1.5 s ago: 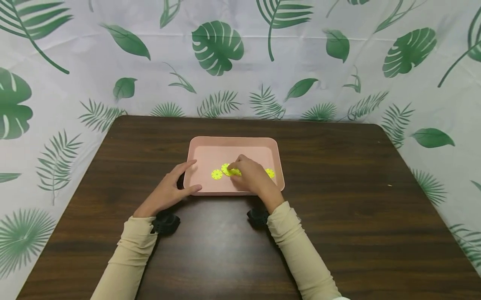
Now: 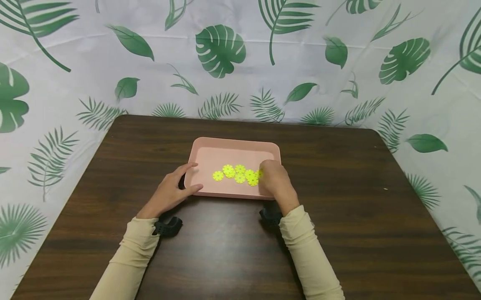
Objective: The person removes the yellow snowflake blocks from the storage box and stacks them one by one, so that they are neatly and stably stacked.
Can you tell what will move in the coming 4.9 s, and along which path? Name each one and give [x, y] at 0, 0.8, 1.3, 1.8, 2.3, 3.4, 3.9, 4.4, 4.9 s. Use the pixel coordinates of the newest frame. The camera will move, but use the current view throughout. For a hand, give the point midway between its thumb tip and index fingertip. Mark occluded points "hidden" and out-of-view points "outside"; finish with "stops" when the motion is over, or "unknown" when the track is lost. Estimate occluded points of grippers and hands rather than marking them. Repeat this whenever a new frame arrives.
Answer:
yellow snowflake block: [260, 174] [251, 171] [246, 169] [296, 161] [301, 171] stops
yellow snowflake block: [228, 170] [228, 170] [228, 170] [228, 170] [228, 170] [228, 170] [217, 167] stops
right hand: [266, 176] [251, 171] [247, 170] [296, 162] [303, 168] [225, 171] [220, 168] stops

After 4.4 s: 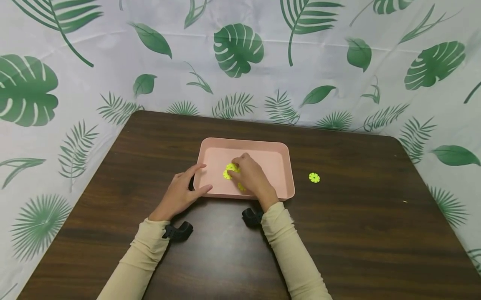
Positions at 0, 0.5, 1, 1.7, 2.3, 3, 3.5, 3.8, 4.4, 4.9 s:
yellow snowflake block: [231, 168] [232, 168] [233, 168] [309, 160] [317, 174] stops
yellow snowflake block: hidden hidden hidden [251, 178] [251, 178] [251, 178] [248, 177] [246, 176] [247, 173] [294, 158]
right hand: [232, 168] [232, 169] [232, 171] [306, 161] [316, 175] [307, 160] [246, 169] [242, 176] [243, 175] [295, 160]

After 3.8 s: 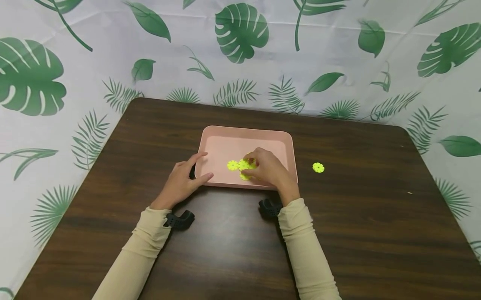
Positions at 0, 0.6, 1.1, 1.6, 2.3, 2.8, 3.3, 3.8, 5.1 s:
yellow snowflake block: [249, 167] [249, 165] [299, 149] [320, 165] stops
yellow snowflake block: [232, 166] [232, 166] [232, 166] [232, 166] [232, 166] [232, 166] [232, 166] [232, 166] [238, 157]
right hand: [245, 168] [246, 166] [299, 152] [323, 166] [323, 166] [322, 166] [312, 154] [243, 156] [240, 159]

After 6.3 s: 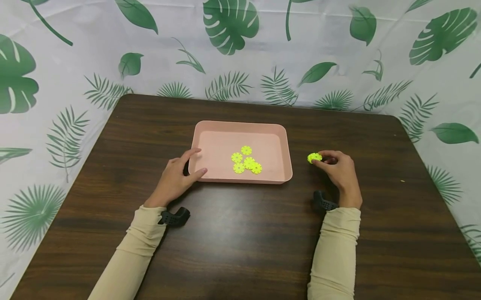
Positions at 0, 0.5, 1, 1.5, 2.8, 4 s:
yellow snowflake block: [237, 157] [237, 157] [237, 157] [237, 157] [227, 157] [317, 157]
right hand: [319, 158] [318, 158] [304, 142] [242, 151] [229, 159] [320, 157]

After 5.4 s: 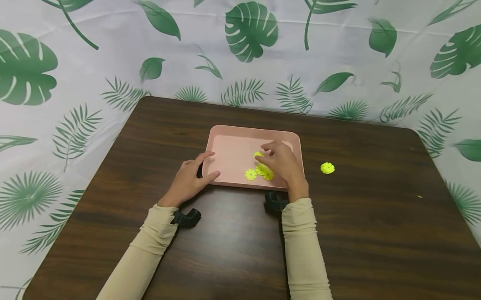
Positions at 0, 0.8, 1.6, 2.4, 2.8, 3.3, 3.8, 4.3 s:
yellow snowflake block: [259, 156] [258, 155] [294, 144] [330, 165] [329, 166] stops
right hand: [261, 153] [258, 155] [294, 146] [333, 165] [332, 165] [305, 152] [260, 167] [263, 170]

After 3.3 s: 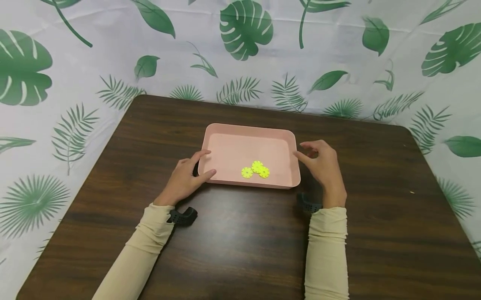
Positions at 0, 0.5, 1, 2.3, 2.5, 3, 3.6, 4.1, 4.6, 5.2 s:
yellow snowflake block: [259, 168] [258, 167] [259, 166] [292, 149] [321, 156] [326, 162] [324, 162] stops
right hand: [300, 149] [256, 165] [258, 168] [293, 150] [321, 155] [329, 162] [325, 162] [323, 163] [313, 150] [260, 167]

